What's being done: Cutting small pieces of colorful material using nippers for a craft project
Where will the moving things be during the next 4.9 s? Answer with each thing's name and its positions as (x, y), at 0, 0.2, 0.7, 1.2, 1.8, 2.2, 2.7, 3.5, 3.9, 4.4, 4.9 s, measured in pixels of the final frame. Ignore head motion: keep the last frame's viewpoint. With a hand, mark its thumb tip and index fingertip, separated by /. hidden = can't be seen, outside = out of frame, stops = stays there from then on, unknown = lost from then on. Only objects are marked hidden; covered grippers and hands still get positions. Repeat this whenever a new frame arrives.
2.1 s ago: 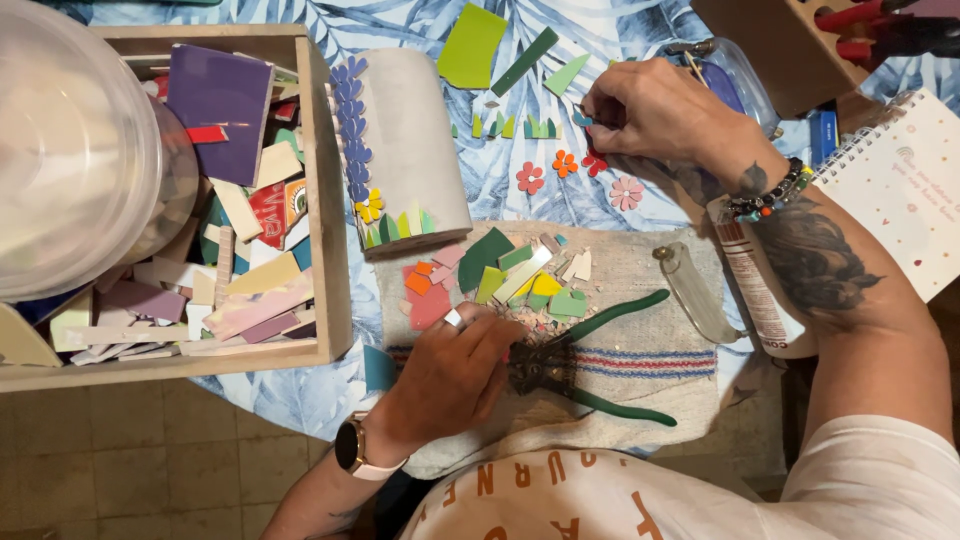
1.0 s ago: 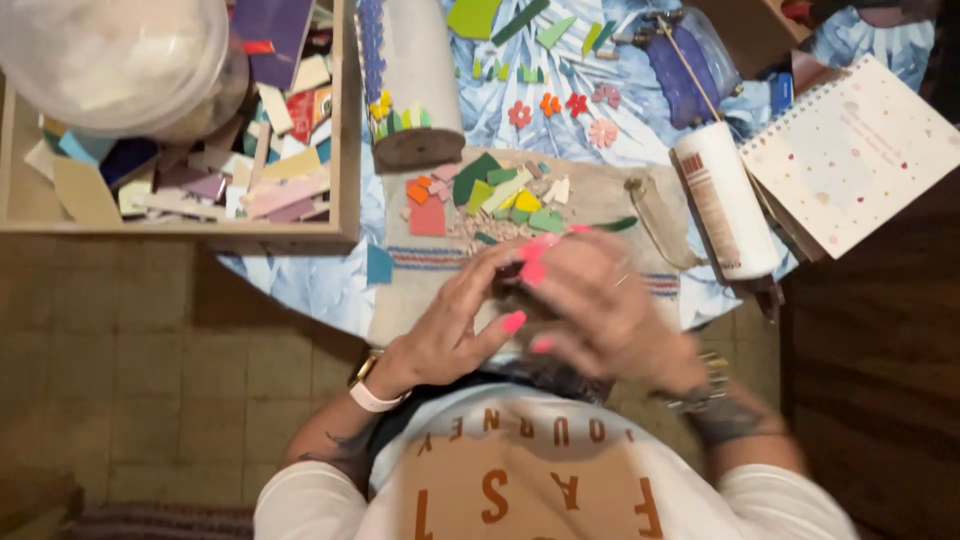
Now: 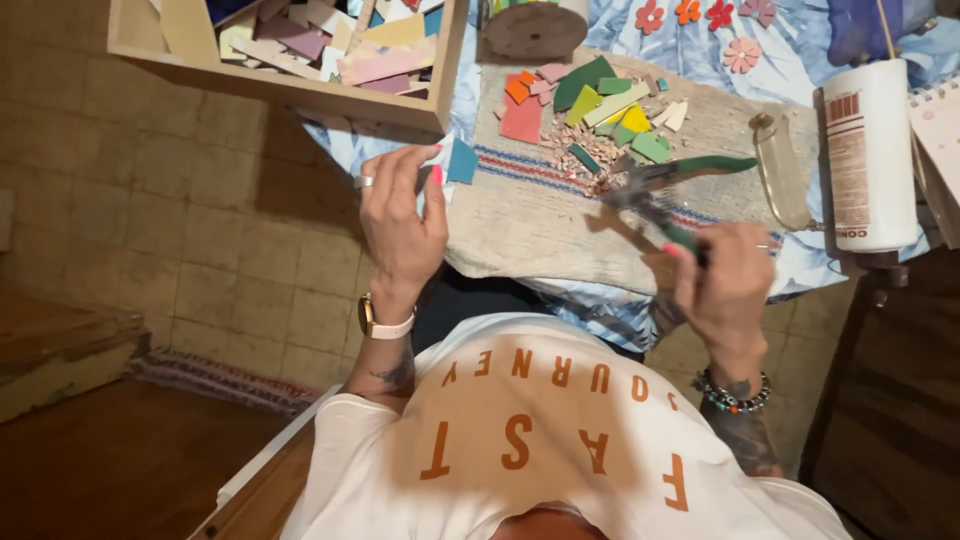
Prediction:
green-handled tile nippers: (663, 198) (785, 187) (727, 174) (679, 172) stops
blue tile piece: (462, 162) (461, 161) (488, 177) (537, 193) (539, 195) (539, 195) (539, 195) (535, 185) (533, 191) (531, 198) (530, 215)
clear-handled glass cutter: (780, 172) (780, 172) (780, 172) (780, 172) (808, 192) (846, 219) (714, 232) (723, 266) (713, 260) (656, 258) (644, 243)
left hand: (438, 171)/(438, 151) (462, 178)/(436, 158) (501, 190)/(469, 168) (549, 207)/(515, 189) (546, 231)/(508, 194) (542, 223)/(518, 180) (553, 238)/(555, 221) (570, 209)/(573, 203) (587, 197)/(569, 192) (541, 222)/(533, 172) (539, 236)/(525, 188)
right hand: (678, 249)/(697, 244) (794, 244)/(796, 241) (726, 230)/(747, 238) (695, 208)/(715, 221) (802, 204)/(841, 193) (881, 231)/(876, 211) (697, 308)/(702, 253) (691, 283)/(718, 235) (692, 275)/(721, 239) (638, 281)/(648, 247) (616, 260)/(635, 232)

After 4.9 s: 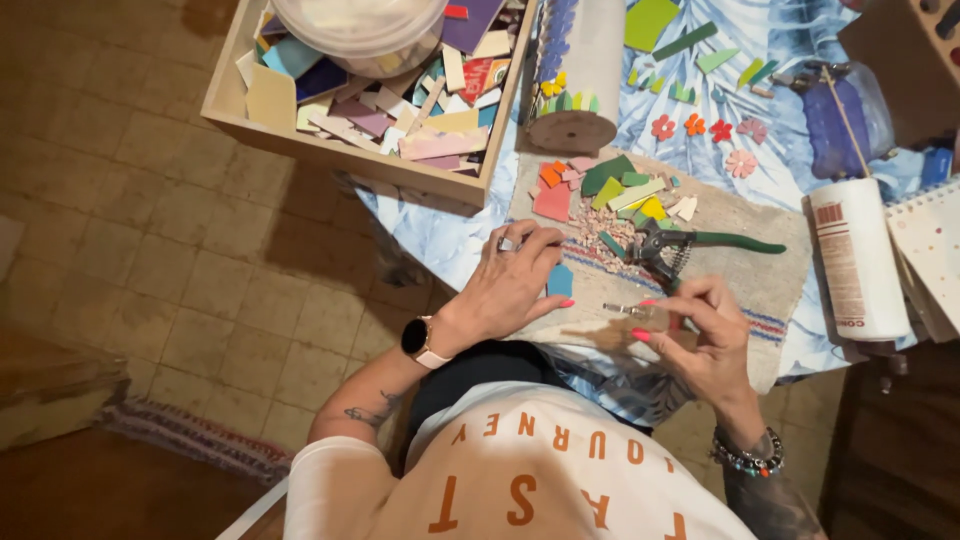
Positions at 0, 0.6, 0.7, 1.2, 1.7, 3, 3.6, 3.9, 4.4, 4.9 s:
clear-handled glass cutter: (663, 315) (620, 292) (611, 292) (601, 292) (596, 291) (589, 291) (581, 289) (579, 288) (574, 287) (568, 286)
left hand: (566, 302)/(557, 258) (568, 329)/(544, 262) (563, 324)/(544, 265) (565, 335)/(544, 260) (557, 356)/(540, 265) (552, 363)/(539, 268) stops
right hand: (640, 328)/(657, 303) (631, 313)/(620, 283) (621, 310)/(616, 284) (614, 310)/(613, 287) (611, 311)/(610, 288) (602, 325)/(617, 301) (598, 319)/(610, 300) (599, 316)/(607, 301) (592, 316)/(604, 297) (589, 318)/(598, 294)

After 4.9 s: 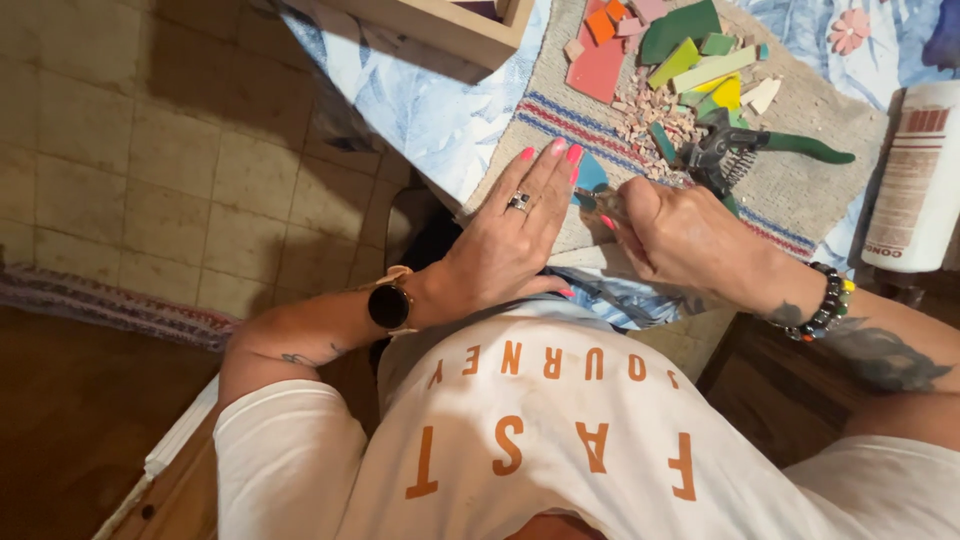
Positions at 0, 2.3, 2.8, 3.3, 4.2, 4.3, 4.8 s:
blue tile piece: (590, 177) (649, 236) (630, 225) (651, 165) (688, 168) (687, 171) (700, 180)
clear-handled glass cutter: (606, 201) (863, 143) stops
black-handled flat pliers: hidden hidden hidden outside (764, 213) (759, 214) (749, 220)
left hand: (561, 293)/(572, 176) (640, 270)/(647, 192) (630, 261)/(632, 169) (639, 198)/(656, 107) (681, 172)/(702, 120) (680, 174)/(703, 122) (689, 187)/(714, 143)

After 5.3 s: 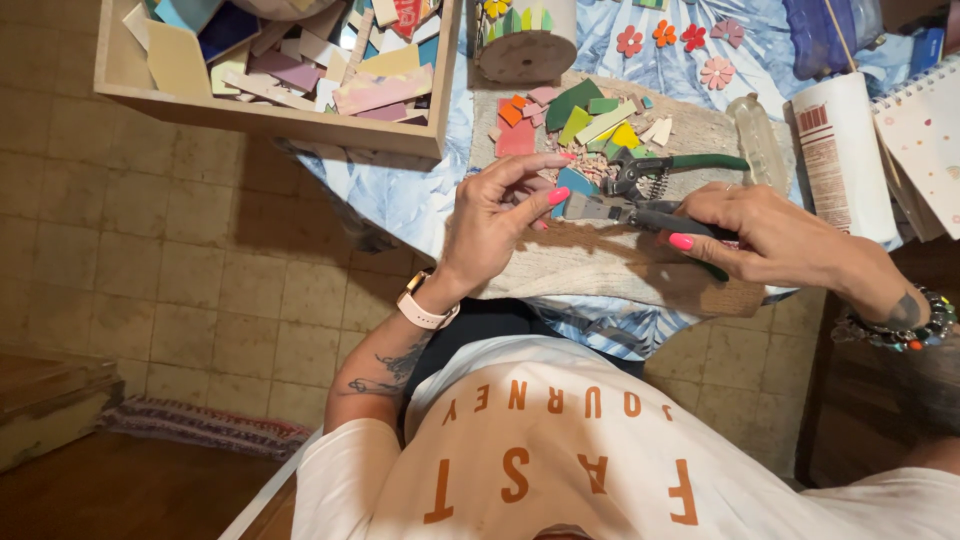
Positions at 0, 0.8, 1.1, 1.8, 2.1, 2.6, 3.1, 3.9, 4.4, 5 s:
blue tile piece: (571, 189) (558, 192) (559, 193) (561, 190) (565, 190) (563, 194) (560, 198) stops
black-handled flat pliers: (648, 218) (631, 227) (631, 227) (632, 230) stops
left hand: (560, 193)/(565, 162) (547, 195)/(546, 175) (542, 199)/(540, 214) (550, 196)/(534, 233) (556, 196)/(535, 235) (544, 203)/(534, 234) (542, 208)/(529, 229) (544, 209)/(527, 232) stops
right hand: (677, 245)/(713, 246) (665, 265)/(683, 260) (667, 264)/(689, 259) (673, 261)/(672, 280) (673, 252)/(659, 284) (677, 258)/(693, 266) (680, 263)/(678, 261) (676, 264)/(688, 262) (675, 266)/(680, 262) (678, 266)/(679, 260)

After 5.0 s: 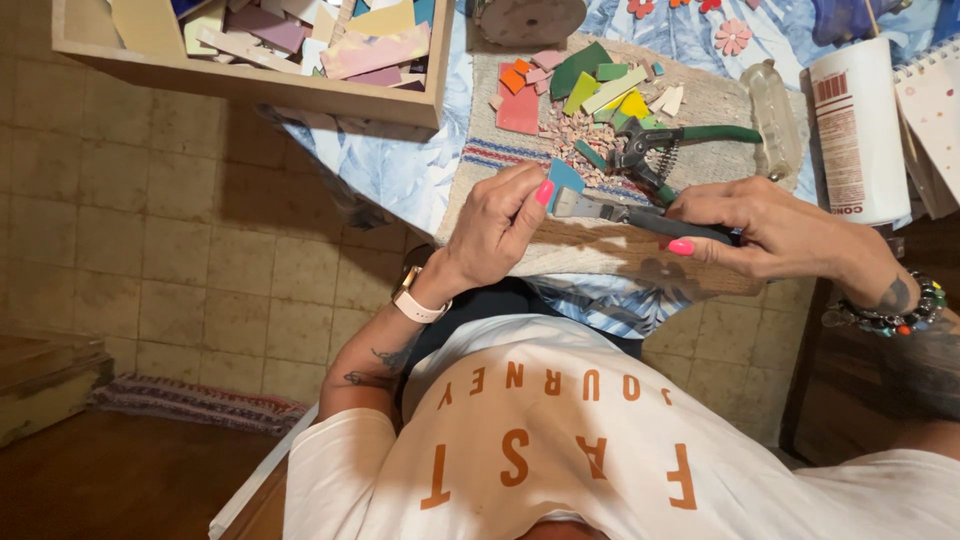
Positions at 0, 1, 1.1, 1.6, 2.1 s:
right hand: (688, 248)/(687, 241) (662, 240)/(666, 202) (677, 241)/(652, 188) (664, 248)/(685, 240) (650, 260)/(677, 243)

